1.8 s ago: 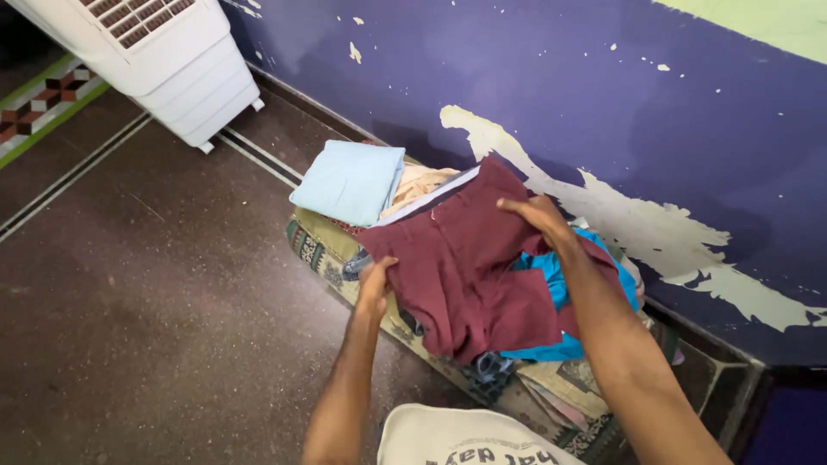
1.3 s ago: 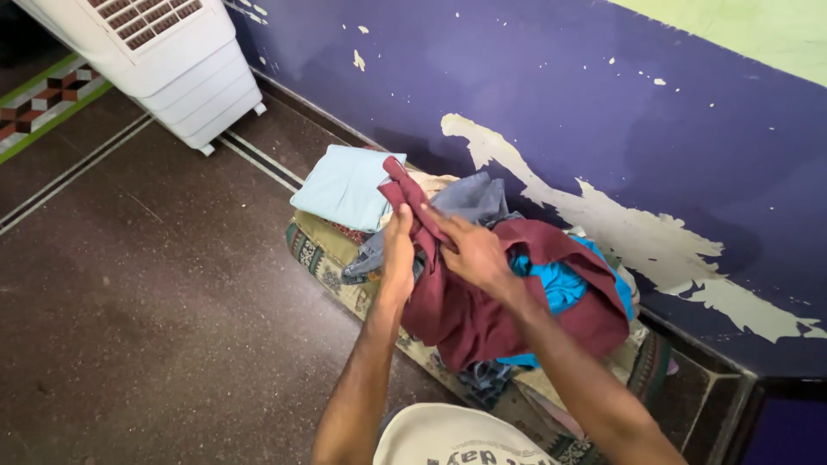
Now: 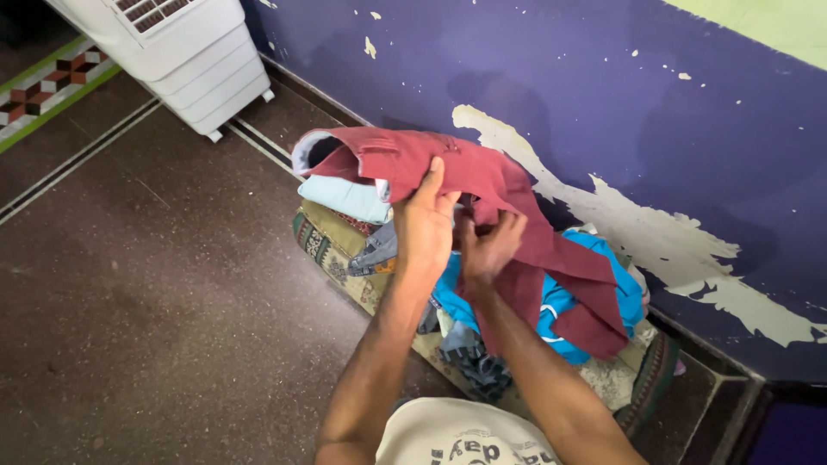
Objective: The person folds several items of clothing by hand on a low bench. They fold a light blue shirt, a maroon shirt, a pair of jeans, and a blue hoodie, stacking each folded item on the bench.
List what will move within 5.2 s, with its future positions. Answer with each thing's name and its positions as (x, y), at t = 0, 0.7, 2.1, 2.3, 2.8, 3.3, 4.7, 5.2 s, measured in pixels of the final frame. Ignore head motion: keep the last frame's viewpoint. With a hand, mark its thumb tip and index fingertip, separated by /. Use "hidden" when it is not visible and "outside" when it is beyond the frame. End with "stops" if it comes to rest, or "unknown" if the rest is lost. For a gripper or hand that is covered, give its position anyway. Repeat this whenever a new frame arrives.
maroon trousers: (485, 187) (574, 159) (465, 221) (464, 223) (485, 227) (488, 241) (488, 255) (499, 262)
left hand: (437, 167)/(440, 157) (440, 147)/(438, 120) (498, 283)/(495, 273) (522, 305)/(521, 301) (579, 314)/(587, 318) (597, 387)/(603, 412) (450, 244)/(443, 241) (426, 238)/(409, 228)
right hand: (467, 219)/(503, 211) (730, 221)/(740, 235) (580, 288)/(593, 260) (598, 283)/(603, 262) (631, 267)/(632, 235) (631, 328)/(617, 281) (628, 386)/(605, 390) (690, 401)/(681, 385)

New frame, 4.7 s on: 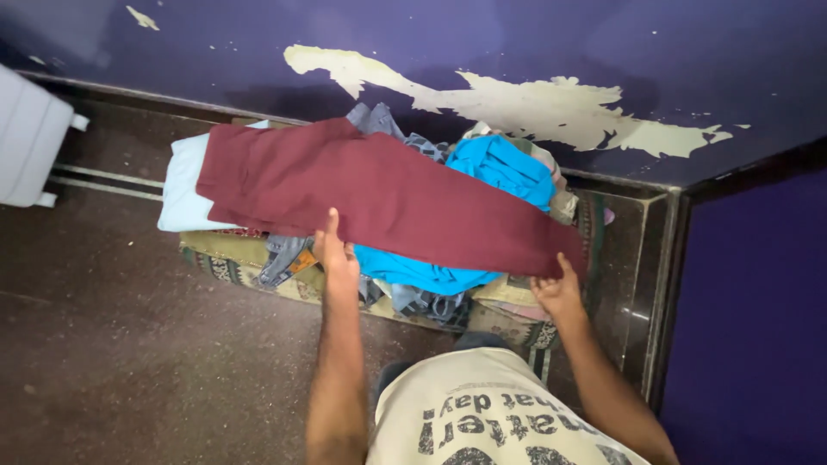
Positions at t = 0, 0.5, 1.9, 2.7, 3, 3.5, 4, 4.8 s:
maroon trousers: (381, 200) (393, 204) (463, 194) (366, 209) (381, 194) (330, 204) (354, 207) (393, 212)
left hand: (332, 213)/(327, 212) (303, 221)/(283, 216) (467, 201)/(439, 164) (399, 160)/(434, 150) (377, 190)/(380, 187) (223, 185)/(209, 172) (269, 228)/(264, 234) (323, 267)/(319, 265)
right hand: (557, 254)/(542, 265) (610, 242)/(599, 231) (691, 112)/(699, 75) (469, 157)/(468, 154) (385, 237)/(375, 216) (424, 255)/(401, 212) (436, 238)/(453, 204) (515, 215)/(504, 198)

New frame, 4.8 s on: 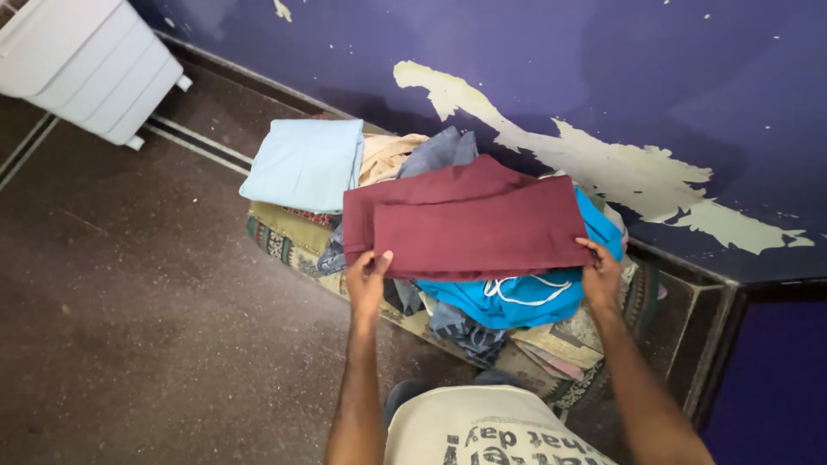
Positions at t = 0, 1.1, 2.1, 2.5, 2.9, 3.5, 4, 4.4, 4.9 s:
maroon trousers: (465, 223) (497, 213) (436, 214) (435, 208) (448, 217) (461, 248) (483, 269) stops
left hand: (390, 256)/(384, 254) (554, 273)/(545, 230) (397, 224)/(395, 214) (432, 229)/(420, 202) (437, 196)/(418, 168) (448, 205)/(442, 206) (440, 216)/(422, 212) (435, 208)/(419, 208) (416, 192)/(415, 200)
right hand: (584, 258)/(577, 239) (613, 239)/(617, 229) (419, 253)/(418, 234) (433, 246)/(441, 210) (464, 285)/(464, 254) (540, 253)/(542, 238) (565, 241)/(567, 241) (547, 230)/(548, 243) (559, 235)/(562, 247)

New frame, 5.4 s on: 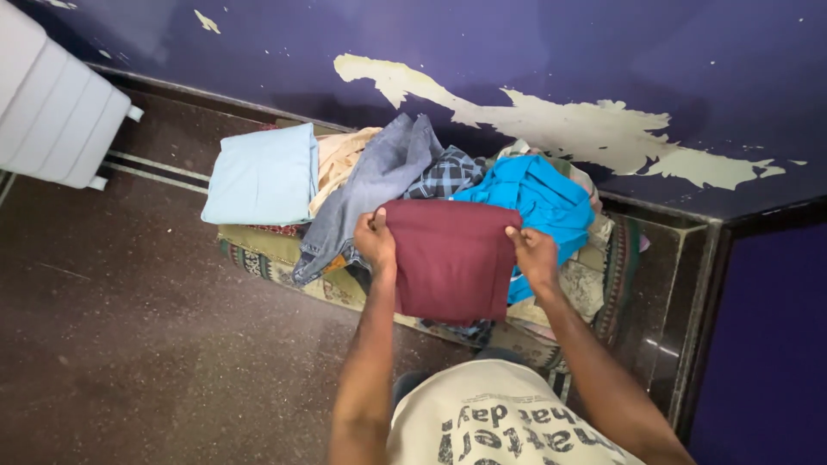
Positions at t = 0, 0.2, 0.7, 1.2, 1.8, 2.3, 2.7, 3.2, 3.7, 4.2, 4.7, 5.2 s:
maroon trousers: (451, 258) (450, 256) (449, 258) (461, 169) (435, 236) (441, 233) (392, 214) (241, 186) (232, 194) stops
grey-blue jeans: (372, 181) (372, 181) (372, 181) (372, 181) (372, 181) (372, 181) (372, 181) (372, 181) (372, 181) (372, 181) (287, 213) (336, 256)
left hand: (384, 206)/(379, 218) (382, 207)/(380, 214) (415, 238)/(406, 223) (384, 188)/(394, 183) (411, 245)/(396, 233) (425, 253)/(416, 235) (367, 246)/(363, 224) (247, 221)/(235, 200) (286, 204)/(241, 187) (316, 206)/(294, 185) (319, 253)/(286, 242) (357, 280)/(350, 274)
right hand: (506, 230)/(515, 247) (507, 228)/(520, 240) (490, 246)/(492, 227) (473, 232)/(492, 206) (435, 243)/(434, 210) (449, 238)/(450, 205) (443, 211)/(472, 181) (286, 175)/(279, 168) (307, 187)/(302, 151) (348, 220)/(344, 184) (365, 233)/(365, 210) (384, 245)/(386, 232)

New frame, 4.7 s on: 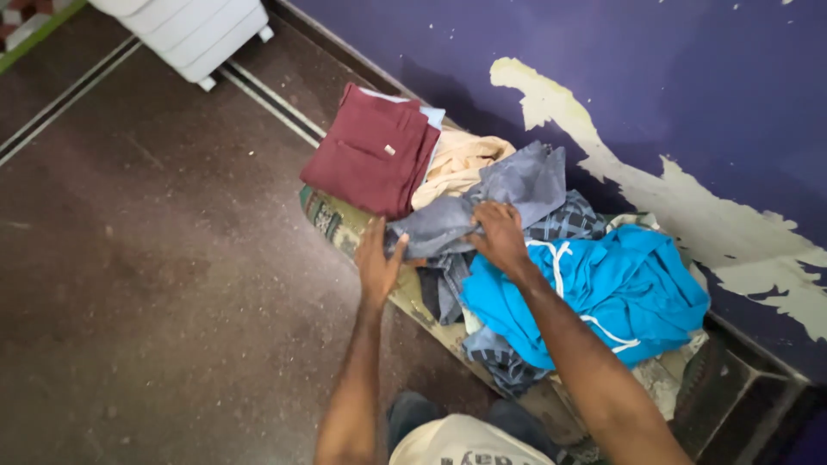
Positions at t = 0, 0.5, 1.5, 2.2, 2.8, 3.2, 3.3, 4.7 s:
grey-blue jeans: (481, 207) (484, 241) (500, 269) (447, 295) (416, 295) (423, 237) (453, 218) (534, 259)
left hand: (407, 242)/(379, 219) (427, 282)/(418, 272) (457, 268)/(434, 239) (346, 336)/(348, 334) (300, 374)/(299, 357) (314, 334)/(312, 320) (320, 308)/(317, 291) (411, 255)/(421, 259)
right hand: (463, 242)/(472, 220) (482, 262)/(489, 250) (557, 268)/(568, 224) (501, 259)/(505, 248) (486, 231)/(455, 235) (540, 163)/(517, 151) (613, 153)/(576, 131) (624, 301)/(596, 277)

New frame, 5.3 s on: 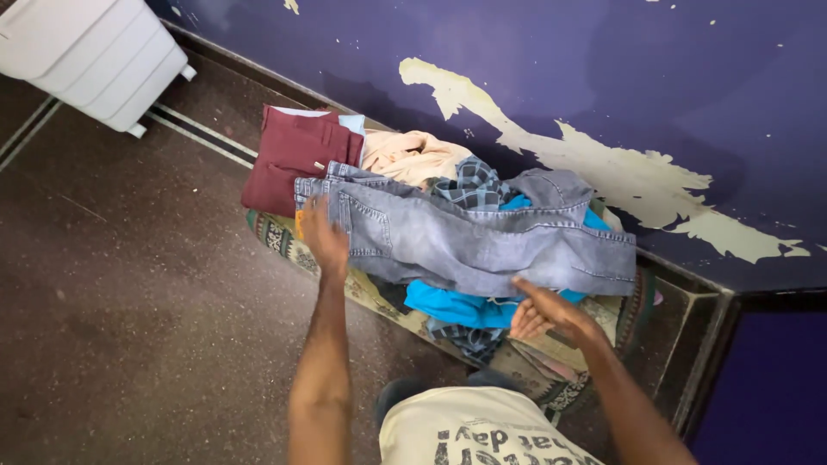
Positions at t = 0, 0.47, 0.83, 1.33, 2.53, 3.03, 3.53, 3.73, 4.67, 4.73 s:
grey-blue jeans: (465, 242) (471, 239) (468, 244) (470, 243) (441, 207) (435, 218) (432, 220) (430, 224) (456, 228) (458, 232)
left hand: (338, 227)/(324, 198) (373, 193)/(379, 185) (385, 194)/(382, 175) (380, 210)/(363, 191) (361, 181)/(326, 161) (358, 226)/(356, 224) (409, 245)/(417, 242) (435, 249)/(438, 242) (578, 297)/(563, 283) (580, 296)/(569, 282)
right hand: (517, 284)/(513, 319) (481, 227)/(493, 211) (518, 226)/(530, 223) (511, 230)/(518, 209) (519, 205)/(531, 207) (521, 250)/(539, 244) (519, 243)/(532, 251) (541, 285)/(544, 260) (590, 271)/(587, 253) (597, 269)/(590, 255)

